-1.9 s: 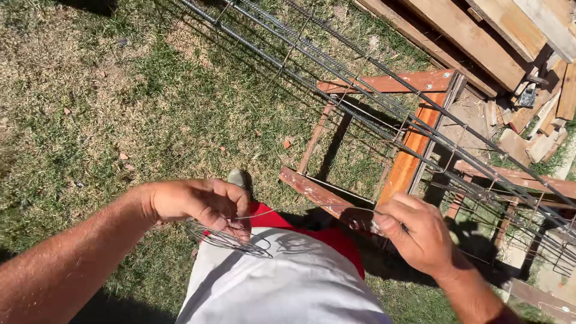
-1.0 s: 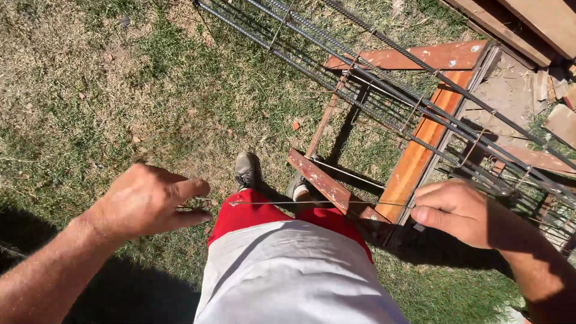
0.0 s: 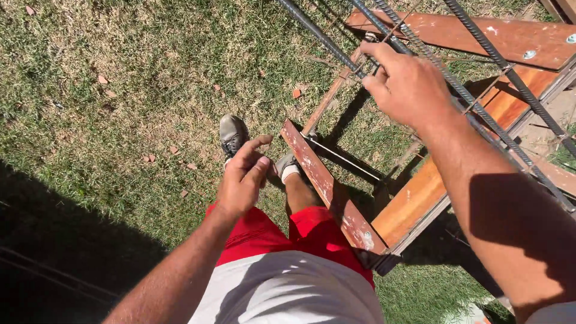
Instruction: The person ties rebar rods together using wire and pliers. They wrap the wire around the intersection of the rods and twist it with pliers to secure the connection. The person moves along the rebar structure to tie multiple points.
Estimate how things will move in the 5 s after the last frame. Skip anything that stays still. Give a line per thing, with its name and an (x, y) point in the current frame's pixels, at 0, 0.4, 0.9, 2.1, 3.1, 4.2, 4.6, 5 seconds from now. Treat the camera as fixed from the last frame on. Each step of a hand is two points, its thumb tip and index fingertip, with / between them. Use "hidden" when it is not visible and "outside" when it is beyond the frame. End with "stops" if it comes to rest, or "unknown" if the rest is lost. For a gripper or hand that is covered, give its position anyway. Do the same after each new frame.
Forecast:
coil of thin tie wire: (268, 167) hidden hidden (247, 111) (286, 92) (224, 136) (269, 109) (272, 109)
left hand: (266, 159)/(271, 138) (283, 114)/(291, 97) (329, 91)/(316, 46) (345, 80)/(341, 68) (331, 83)/(329, 76) (317, 121)/(334, 110) (275, 132)/(276, 115) (331, 91)/(340, 82)
right hand: (369, 78)/(360, 50) (356, 75)/(357, 62) (353, 75)/(369, 44) (356, 77)/(373, 59) (344, 72)/(367, 55) (371, 50)/(356, 66) (399, 45)/(391, 42) (363, 25)/(373, 42)

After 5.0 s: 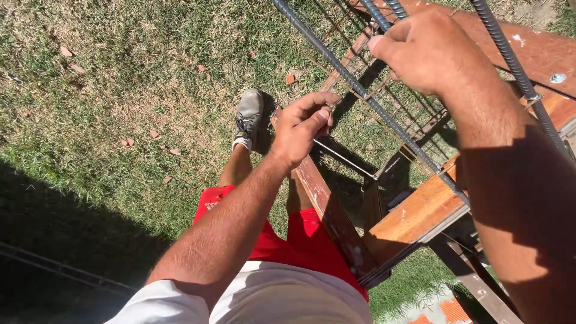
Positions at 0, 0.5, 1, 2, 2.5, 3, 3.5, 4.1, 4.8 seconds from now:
coil of thin tie wire: (258, 134) (263, 132) (268, 131) (290, 123) hidden hidden hidden hidden hidden
left hand: (327, 110)/(338, 100) (363, 100)/(361, 99) (365, 102)/(365, 95) (362, 102)/(356, 98) (361, 100)/(355, 98) (361, 102)/(354, 100) (363, 102)/(357, 102) (361, 101)/(357, 99) (369, 102)/(360, 102)
right hand: (371, 42)/(380, 61) (380, 65)/(380, 70) (408, 19)/(420, 26) (345, 147)/(345, 151) (386, 80)/(391, 76) (414, 121)/(399, 122) (394, 105)/(395, 107) (421, 84)/(437, 115) (365, 122)/(383, 152)

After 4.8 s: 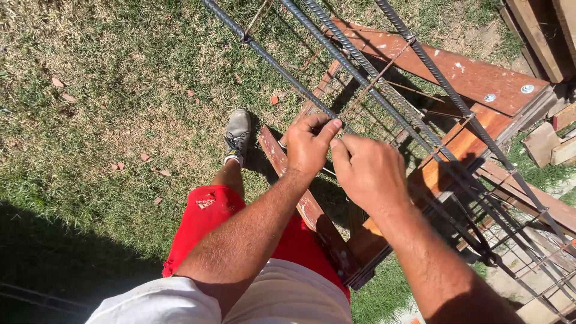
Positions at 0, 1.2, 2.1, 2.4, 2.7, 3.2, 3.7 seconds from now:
coil of thin tie wire: hidden (314, 148) hidden hidden hidden (372, 220) (379, 200)
left hand: (339, 123)/(332, 123) (337, 124)/(328, 118) (317, 122)/(324, 123) (321, 136)/(325, 135) (317, 132)/(310, 130) (353, 138)/(357, 145) (361, 161)/(358, 165)
right hand: (334, 142)/(351, 165) (335, 120)/(325, 129) (332, 137)/(325, 132) (331, 130)/(323, 131) (325, 125)/(313, 136) (311, 116)/(298, 112) (328, 103)/(317, 93)

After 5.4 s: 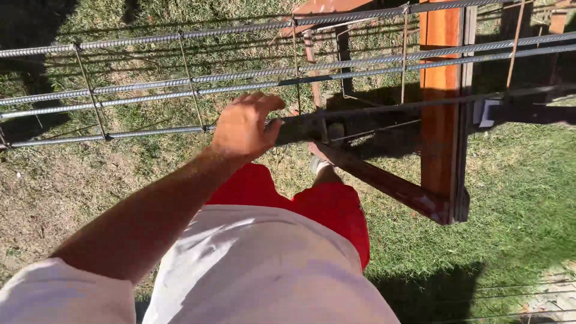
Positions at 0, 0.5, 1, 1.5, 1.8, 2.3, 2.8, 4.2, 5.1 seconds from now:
long-handled steel pliers: hidden (327, 198) (323, 192) (322, 189) (324, 189) (331, 194) (356, 190) (308, 188) (298, 189)
left hand: (281, 122)/(283, 107) (293, 138)/(304, 117) (291, 132)/(312, 108) (291, 134)/(316, 108) (291, 136)/(317, 109) (286, 183)/(298, 158) (316, 275)/(317, 281) (320, 289)/(319, 282) (309, 307)/(300, 285)
right hand: (504, 193)/(489, 199) (314, 178)/(317, 199) (313, 171)/(318, 191) (313, 167)/(315, 187) (315, 165)/(316, 187) (320, 166)/(328, 189) (340, 171)/(340, 181) (297, 159)/(300, 166) (298, 158)/(296, 167)

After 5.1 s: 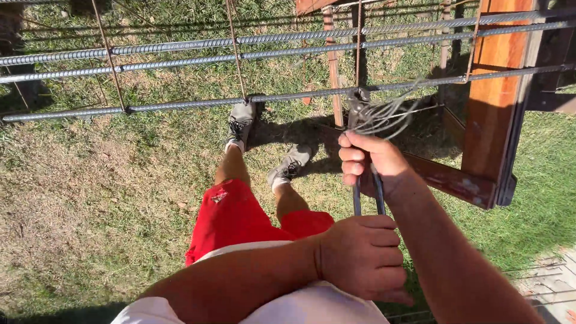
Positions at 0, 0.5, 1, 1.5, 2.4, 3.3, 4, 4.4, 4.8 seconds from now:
coil of thin tie wire: (389, 112) (389, 112) (389, 112) (389, 112) (223, 261) (337, 285) (438, 206) (422, 216) (327, 239)
long-handled steel pliers: (365, 167) (366, 162) (372, 171) (374, 158) (463, 220) outside hidden hidden hidden
left hand: (414, 299)/(387, 274) (381, 281)/(385, 278) (437, 301)/(408, 277) (409, 323)/(422, 275) (325, 314)/(331, 277) outside outside/(566, 274) outside outside
right hand: (349, 134)/(348, 145) (346, 140)/(344, 154) (349, 139)/(348, 145) (360, 118)/(351, 126) (452, 221)/(447, 216) outside outside outside outside

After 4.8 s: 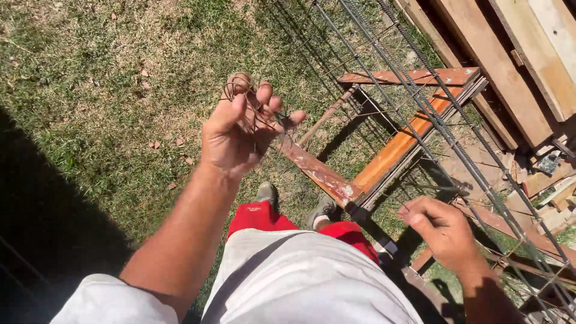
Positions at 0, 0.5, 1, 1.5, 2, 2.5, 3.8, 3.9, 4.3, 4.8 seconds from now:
coil of thin tie wire: (255, 110) (214, 89) (284, 188) (358, 195) (322, 178) (337, 165) (337, 148) (334, 147) (328, 144) (325, 147)
left hand: (244, 98)/(245, 91) (211, 71)/(216, 81) (281, 172)/(281, 179) (393, 169)/(395, 166) (335, 153)/(342, 148) (347, 138)/(352, 133) (392, 117)/(390, 112) stops
right hand: (411, 215)/(406, 222) (391, 206)/(389, 212) (404, 178)/(397, 181) (427, 148)/(416, 152) (409, 115)/(405, 115) (398, 112)/(392, 117) (405, 105)/(416, 102) (419, 88)/(424, 85) (434, 94)/(419, 101) (391, 141)/(387, 140)

